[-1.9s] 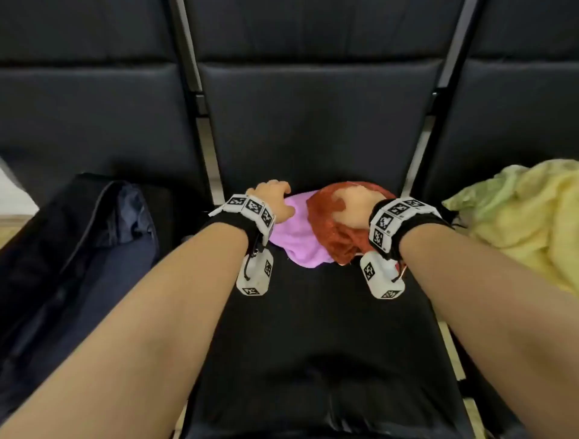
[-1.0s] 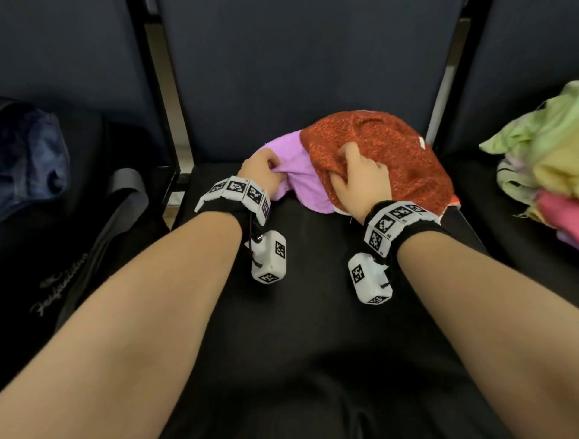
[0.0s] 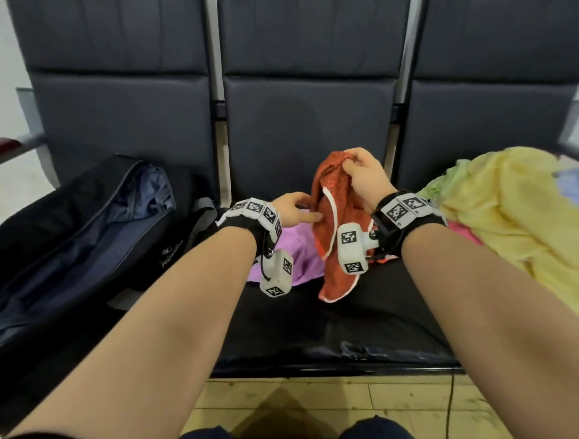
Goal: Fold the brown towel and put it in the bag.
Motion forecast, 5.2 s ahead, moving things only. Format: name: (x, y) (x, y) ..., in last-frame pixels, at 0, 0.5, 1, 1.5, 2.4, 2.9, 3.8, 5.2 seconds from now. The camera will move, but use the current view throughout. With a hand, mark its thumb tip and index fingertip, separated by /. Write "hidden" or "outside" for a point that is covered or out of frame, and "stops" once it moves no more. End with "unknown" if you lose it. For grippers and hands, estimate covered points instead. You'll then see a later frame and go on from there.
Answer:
rust-brown patterned towel: (335, 222) (328, 204) (307, 227) (323, 207) (323, 261) (332, 207) (318, 241) (316, 251)
left hand: (321, 217)/(312, 202) (299, 156)/(297, 170) (315, 153)/(313, 165) (306, 157)/(298, 147) (327, 134)/(321, 132) (294, 186)/(285, 186) (274, 168)/(297, 172) (315, 162)/(306, 166)
right hand: (344, 162)/(337, 161) (326, 168)/(345, 167) (310, 195)/(309, 187) (442, 83)/(433, 72) (342, 174)/(330, 145) (371, 109)/(372, 93) (352, 166)/(348, 168) (314, 169)/(317, 165)

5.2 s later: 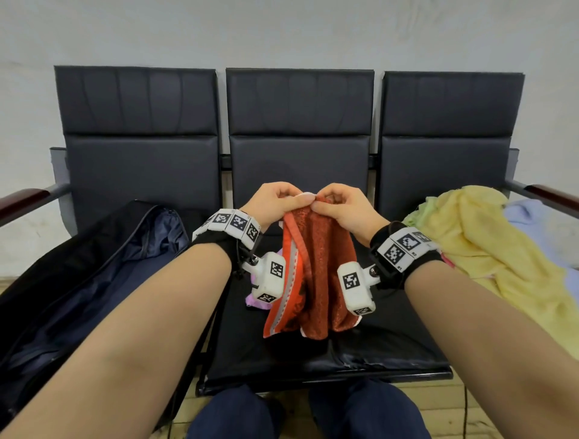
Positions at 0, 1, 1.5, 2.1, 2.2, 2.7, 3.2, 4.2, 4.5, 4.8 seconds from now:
rust-brown patterned towel: (317, 267) (310, 252) (310, 255) (299, 261) (295, 262) (283, 266) (289, 265) (289, 238) (290, 246) (299, 230)
left hand: (312, 200)/(306, 203) (295, 148)/(288, 136) (302, 151)/(312, 146) (292, 154)/(300, 154) (287, 150)/(295, 155) (279, 155)/(287, 154) (272, 152)/(278, 149) (203, 140)/(204, 138) (199, 152)/(200, 150) (197, 129)/(200, 129)
right hand: (311, 205)/(314, 202) (310, 144)/(312, 139) (308, 151)/(321, 148) (304, 160)/(294, 162) (302, 179)/(289, 180) (286, 184)/(286, 174) (293, 191)/(307, 186) (382, 197)/(370, 186) (392, 189)/(382, 187) (395, 161)/(392, 159)

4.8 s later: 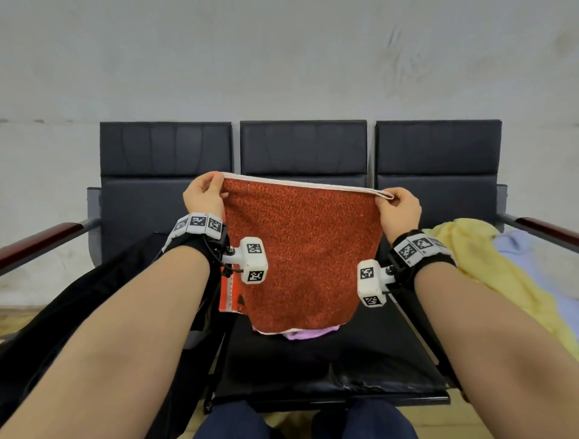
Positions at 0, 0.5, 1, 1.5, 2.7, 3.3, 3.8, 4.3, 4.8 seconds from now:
rust-brown patterned towel: (299, 255) (315, 271) (314, 276) (317, 300) (322, 283) (303, 275) (329, 236) (331, 289) (316, 224)
left hand: (217, 174)/(219, 174) (226, 182)/(226, 187) (262, 176)/(262, 179) (313, 181)/(313, 182) (313, 195)/(324, 184) (291, 181)/(298, 174) (268, 177)/(268, 172) (279, 158)/(280, 162) (280, 188)/(285, 180)
right hand: (378, 198)/(376, 196) (403, 181)/(403, 187) (366, 178)/(364, 188) (316, 185)/(314, 191) (326, 193)/(323, 188) (318, 220)/(319, 213) (339, 176)/(346, 171) (365, 171)/(378, 164) (350, 196)/(356, 191)

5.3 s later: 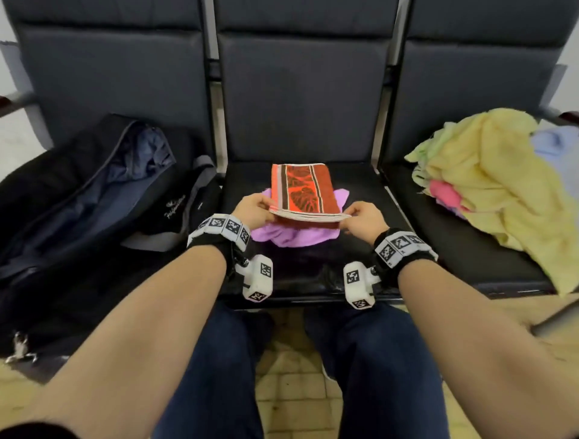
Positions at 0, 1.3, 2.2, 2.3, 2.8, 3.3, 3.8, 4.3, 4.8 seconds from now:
rust-brown patterned towel: (304, 193) (262, 191) (279, 181) (277, 181) (279, 187) (286, 155) (314, 133) (297, 203) (296, 214)
light purple towel: (297, 234) (296, 231) (332, 148) (320, 128) (301, 167) stops
left hand: (271, 223)/(275, 213) (206, 152)/(205, 145) (254, 139)/(254, 129) (253, 141)/(253, 131) (265, 139)/(268, 128) (223, 34)/(232, 30) (256, 39)/(261, 18) (262, 219)/(271, 213) (268, 252)/(268, 249)
right hand: (342, 227)/(343, 223) (304, 240)/(306, 227) (336, 156)/(347, 143) (314, 150)/(335, 131) (287, 183)/(278, 155) (341, 85)/(347, 73) (365, 57)/(372, 42) (332, 236)/(331, 231) (323, 258)/(325, 255)

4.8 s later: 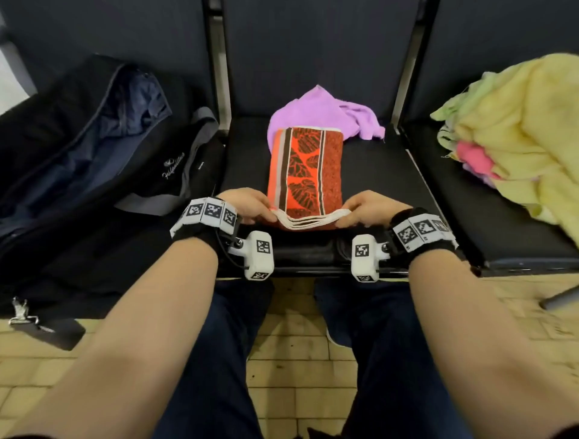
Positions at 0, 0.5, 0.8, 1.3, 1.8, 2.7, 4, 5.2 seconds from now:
rust-brown patterned towel: (308, 177) (307, 178) (311, 183) (309, 182) (310, 179) (313, 199) (320, 210) (339, 174)
light purple towel: (321, 115) (321, 115) (321, 115) (321, 115) (321, 115) (321, 115) (321, 115) (309, 155)
left hand: (276, 219)/(276, 215) (275, 213)/(271, 208) (282, 218)/(278, 217) (282, 218)/(290, 221) (286, 221)/(287, 216) (290, 220)/(293, 219) (302, 207)/(297, 214) (280, 179)/(285, 175)
right hand: (335, 226)/(338, 223) (342, 214)/(345, 216) (343, 215)/(349, 213) (339, 228)/(331, 223) (338, 219)/(334, 212) (336, 217)/(343, 211) (342, 207)/(352, 205) (359, 194)/(369, 178)

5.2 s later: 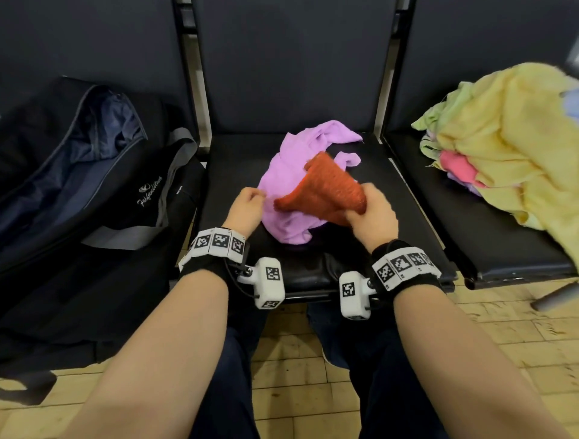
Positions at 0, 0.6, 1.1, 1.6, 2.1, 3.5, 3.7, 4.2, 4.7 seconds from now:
rust-brown patterned towel: (324, 192) (323, 205) (306, 235) (312, 238) (309, 240) (306, 234) (305, 234) (304, 232) (307, 212)
light purple towel: (291, 177) (276, 166) (276, 174) stops
left hand: (263, 200)/(268, 195) (264, 186)/(268, 187) (290, 262)/(296, 226) (277, 257)/(287, 225) (286, 230)/(285, 229) (295, 238)/(282, 222) (280, 256)/(279, 220) (274, 251)/(264, 221) (269, 221)/(271, 198)
right hand: (346, 211)/(355, 194) (349, 224)/(350, 202) (325, 257)/(315, 228) (350, 256)/(333, 233) (326, 221)/(339, 224) (327, 223)/(337, 222) (325, 225)/(329, 217) (342, 248)/(333, 212) (344, 226)/(341, 199)

